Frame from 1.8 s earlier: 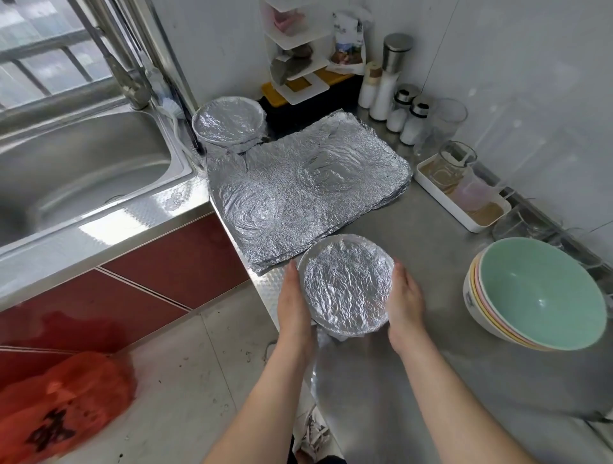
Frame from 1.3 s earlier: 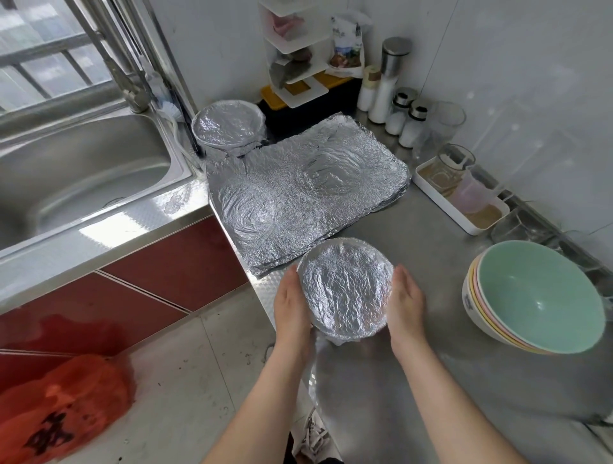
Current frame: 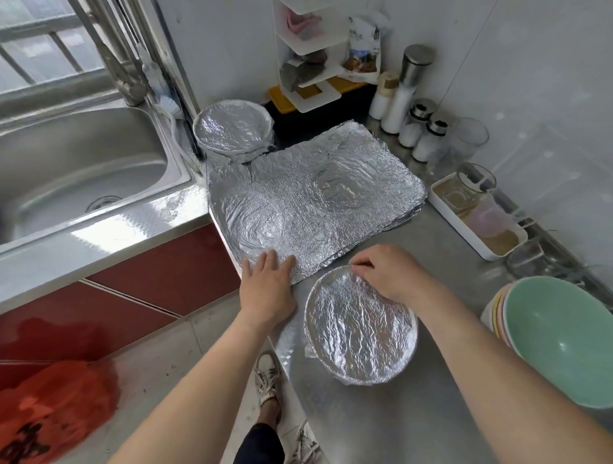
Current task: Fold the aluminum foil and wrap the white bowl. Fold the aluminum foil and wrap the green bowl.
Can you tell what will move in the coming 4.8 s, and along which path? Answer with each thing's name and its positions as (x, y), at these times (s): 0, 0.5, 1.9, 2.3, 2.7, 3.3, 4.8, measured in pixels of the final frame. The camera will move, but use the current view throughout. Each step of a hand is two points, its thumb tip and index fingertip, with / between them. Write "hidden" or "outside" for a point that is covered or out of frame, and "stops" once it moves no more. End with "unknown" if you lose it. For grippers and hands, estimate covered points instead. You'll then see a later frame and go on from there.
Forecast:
white bowl covered in foil: (360, 325) (376, 318) (327, 171) (321, 107) (313, 105) stops
stack of aluminum foil sheets: (308, 199) (341, 218) (382, 288) (382, 288) (382, 288) (382, 288) (351, 290)
left hand: (290, 281)/(293, 250) (293, 321)/(307, 282) (262, 156)/(273, 165) (305, 131)/(296, 121) (305, 141)/(292, 121) (305, 216)/(297, 199) (279, 264)/(267, 262)
right hand: (349, 264)/(349, 271) (393, 266)/(391, 277) (381, 169)/(376, 189) (380, 130)/(374, 147) (364, 139)/(357, 149) (351, 177)/(351, 163) (404, 268)/(433, 279)

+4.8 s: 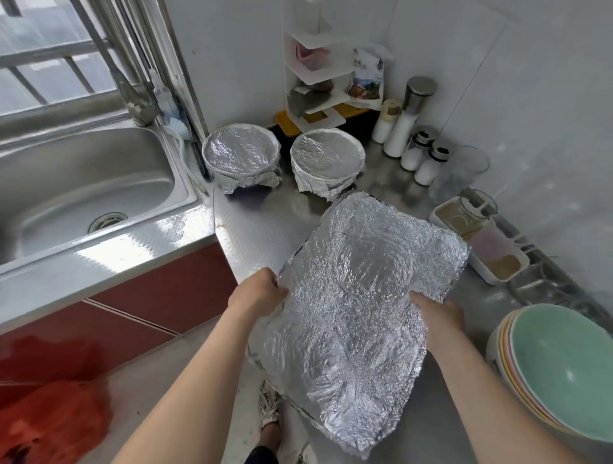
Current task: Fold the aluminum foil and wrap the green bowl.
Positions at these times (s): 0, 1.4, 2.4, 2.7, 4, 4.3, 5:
stack of aluminum foil sheets: (354, 311) (316, 242) (346, 372) stops
folded aluminum foil sheet: hidden (316, 241) (315, 245) (320, 245) (323, 238) (319, 248) (334, 279)
left hand: (285, 287)/(273, 284) (242, 274)/(236, 259) (227, 285)/(261, 273) (247, 276)/(258, 271) (261, 280)/(255, 286) (261, 300)/(249, 304) (281, 328)/(264, 330)
right hand: (409, 292)/(438, 303) (347, 282)/(345, 248) (349, 281)/(334, 261) (391, 264)/(368, 247) (384, 277)/(399, 291) (382, 282)/(394, 301) (406, 318)/(415, 332)

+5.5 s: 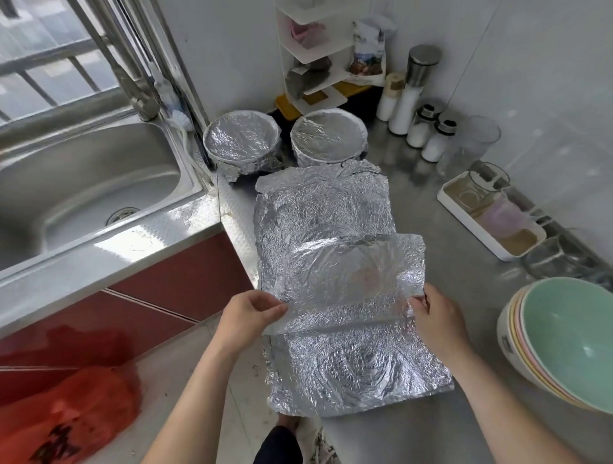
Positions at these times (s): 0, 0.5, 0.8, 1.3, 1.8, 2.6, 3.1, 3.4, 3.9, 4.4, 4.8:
folded aluminum foil sheet: (340, 263) (339, 259) (336, 255) (333, 250) (330, 252) (331, 249) (332, 253) (334, 253) (333, 253) (335, 252) (328, 250)
left hand: (289, 306)/(279, 305) (277, 282)/(267, 278) (268, 278)/(268, 280) (285, 299)/(256, 262) (281, 310)/(267, 285) (279, 311)/(269, 298) (281, 310)/(265, 296) (364, 303)/(369, 302) (288, 323)/(303, 305) (277, 319)/(291, 311) (274, 312)/(252, 300)
right hand: (413, 299)/(420, 309) (412, 295)/(415, 303) (408, 288)/(411, 295) (405, 281)/(410, 279) (404, 286)/(408, 277) (297, 346)/(304, 304) (361, 333)/(374, 294) (363, 333)/(374, 293) (378, 329)/(377, 295) (392, 321)/(402, 287) (383, 311)/(381, 280)

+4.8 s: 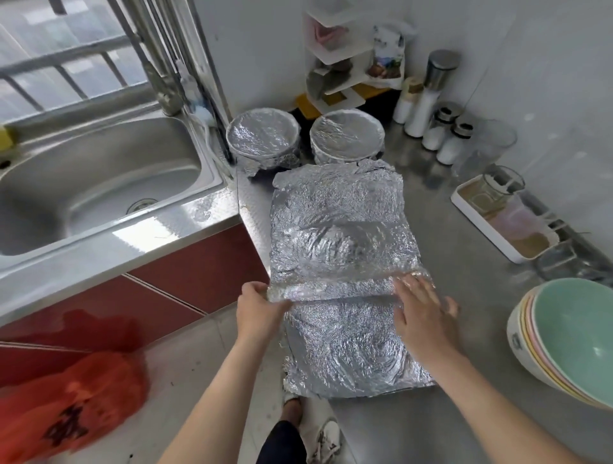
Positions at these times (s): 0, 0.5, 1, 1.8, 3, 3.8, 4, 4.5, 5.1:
stack of aluminum foil sheets: (350, 340) (350, 340) (335, 343) (292, 326) (337, 261) stops
folded aluminum foil sheet: (343, 244) (342, 246) (353, 264) (359, 280) (392, 209) (356, 257) (347, 256) (336, 251) (340, 251)
left hand: (288, 300)/(267, 289) (287, 319)/(251, 277) (259, 288)/(267, 259) (241, 256)/(256, 240) (313, 207)/(303, 195) (290, 241)/(283, 261) (283, 244)/(279, 260) (324, 257)/(322, 237) (353, 275)/(343, 247)
right hand: (394, 304)/(394, 275) (398, 275)/(433, 263) (407, 292)/(423, 294) (411, 287)/(406, 279) (450, 220)/(445, 200) (405, 238)/(422, 232) (394, 233)/(410, 229) (382, 231)/(395, 236) (355, 258)/(364, 231)

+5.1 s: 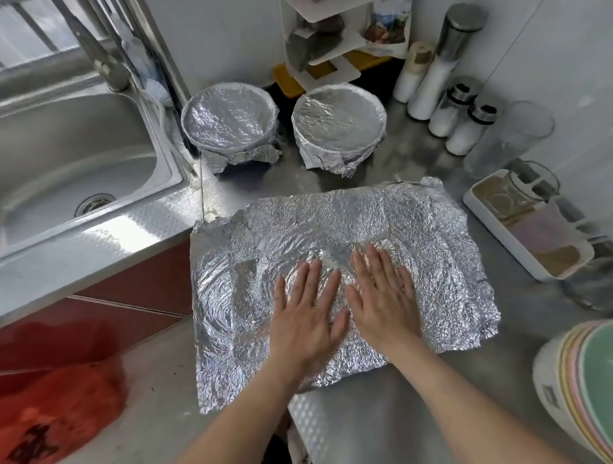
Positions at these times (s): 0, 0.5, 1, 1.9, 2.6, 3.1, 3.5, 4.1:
stack of aluminum foil sheets: (335, 287) (335, 287) (335, 287) (335, 287) (335, 287) (321, 284) (280, 296) (280, 296)
folded aluminum foil sheet: (330, 268) (333, 267) (316, 275) (316, 275) (316, 275) (311, 259) (313, 256) (267, 215)
green bowl: (600, 383) (600, 383) (600, 383) outside (445, 275) (437, 279) (453, 291) (479, 273)
left hand: (346, 306)/(335, 267) (346, 297)/(331, 257) (560, 379)/(530, 393) outside/(591, 395) (369, 329)/(370, 331) (319, 335)/(351, 281) (314, 337)/(353, 289) (258, 238)/(288, 202)
right hand: (349, 283)/(361, 247) (399, 272)/(415, 224) (584, 379)/(603, 359) outside (448, 380)/(439, 382) (452, 359)/(444, 354) (448, 358)/(446, 351) (483, 342)/(471, 320)

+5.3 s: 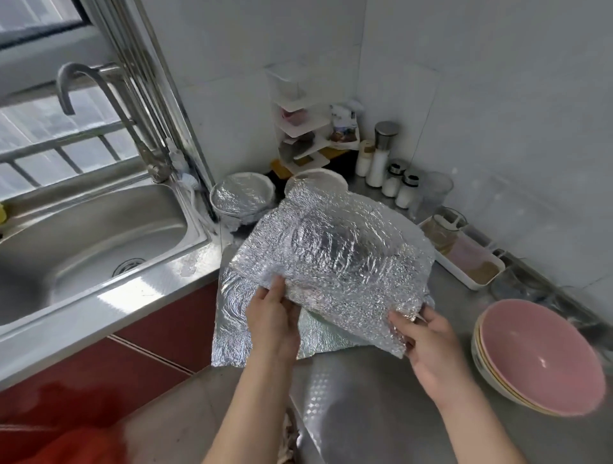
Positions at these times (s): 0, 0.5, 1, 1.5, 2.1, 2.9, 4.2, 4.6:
folded aluminum foil sheet: (337, 260) (342, 279) (353, 272) (357, 265) (344, 295) stops
green bowl: hidden hidden (327, 307) (329, 319) hidden hidden hidden hidden
left hand: (283, 277)/(284, 280) (284, 298)/(275, 300) (314, 307)/(305, 298) (328, 325)/(323, 325) (283, 324)/(272, 321) (343, 346)/(344, 330) (342, 349)/(340, 340) (348, 347)/(344, 342)
right hand: (387, 316)/(389, 299) (358, 321)/(377, 282) (354, 301)/(351, 286) (368, 314)/(357, 297) (364, 345)/(347, 323) (369, 347)/(363, 348) (369, 365)/(365, 355) (364, 348)/(362, 344)

